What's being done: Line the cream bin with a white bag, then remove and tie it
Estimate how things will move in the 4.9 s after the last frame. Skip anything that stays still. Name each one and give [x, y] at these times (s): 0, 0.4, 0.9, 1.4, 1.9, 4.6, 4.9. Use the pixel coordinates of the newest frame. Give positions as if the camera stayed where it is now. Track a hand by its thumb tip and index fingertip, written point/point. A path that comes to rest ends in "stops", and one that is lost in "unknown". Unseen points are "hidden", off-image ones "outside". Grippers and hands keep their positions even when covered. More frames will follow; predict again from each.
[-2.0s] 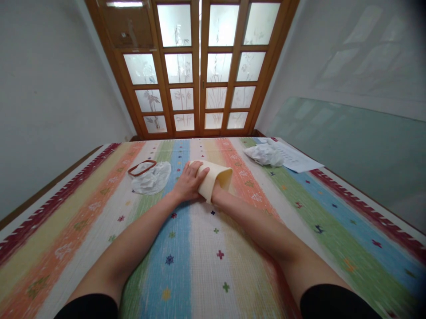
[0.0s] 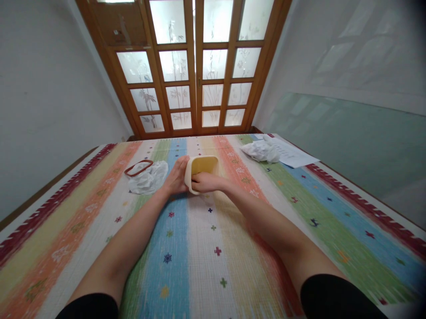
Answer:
cream plastic bin: [202, 173] [196, 167] [192, 163] [192, 163] [192, 163] [208, 177] [204, 173]
gray cleaning cloth: hidden [195, 180] [198, 166] [216, 150] [207, 153] hidden [199, 183]
right hand: [191, 186]/[190, 187] [201, 190]/[190, 184] [199, 169]/[195, 166] [227, 131]/[223, 135] [212, 154]/[206, 147] unknown

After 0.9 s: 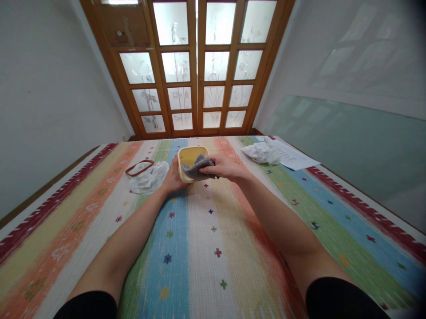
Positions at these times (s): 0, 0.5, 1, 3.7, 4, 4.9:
cream plastic bin: [193, 164] [193, 164] [193, 164] [209, 178] stops
gray cleaning cloth: [199, 167] [217, 152] [208, 154] hidden [200, 184] [197, 183]
right hand: [200, 170]/[196, 167] [229, 133]/[224, 137] [214, 155]/[208, 148] unknown

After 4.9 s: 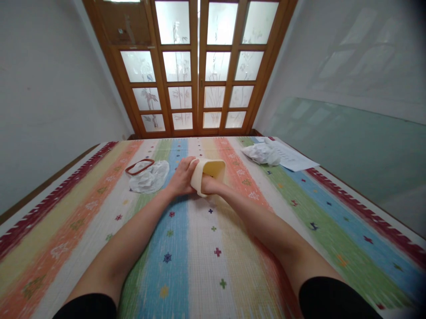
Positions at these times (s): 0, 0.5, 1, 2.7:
cream plastic bin: [208, 175] [202, 169] [204, 169] [205, 170]
left hand: [199, 187]/[199, 161] [198, 185]/[191, 157] [199, 185]/[194, 158] [198, 183]/[195, 158]

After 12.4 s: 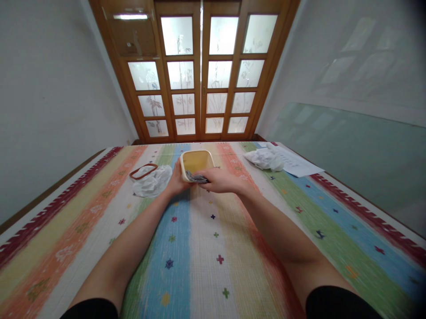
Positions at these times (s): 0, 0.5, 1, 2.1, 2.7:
cream plastic bin: [197, 166] [208, 163] [200, 167] [209, 177] [202, 173]
gray cleaning cloth: [196, 177] [199, 164] [192, 173] hidden [198, 185]
left hand: [198, 182]/[187, 158] [203, 183]/[190, 161] [197, 182]/[188, 161] [202, 191]/[199, 165] [201, 189]/[193, 164]
right hand: [200, 183]/[196, 184] [200, 172]/[196, 165] [191, 179]/[188, 176] unknown

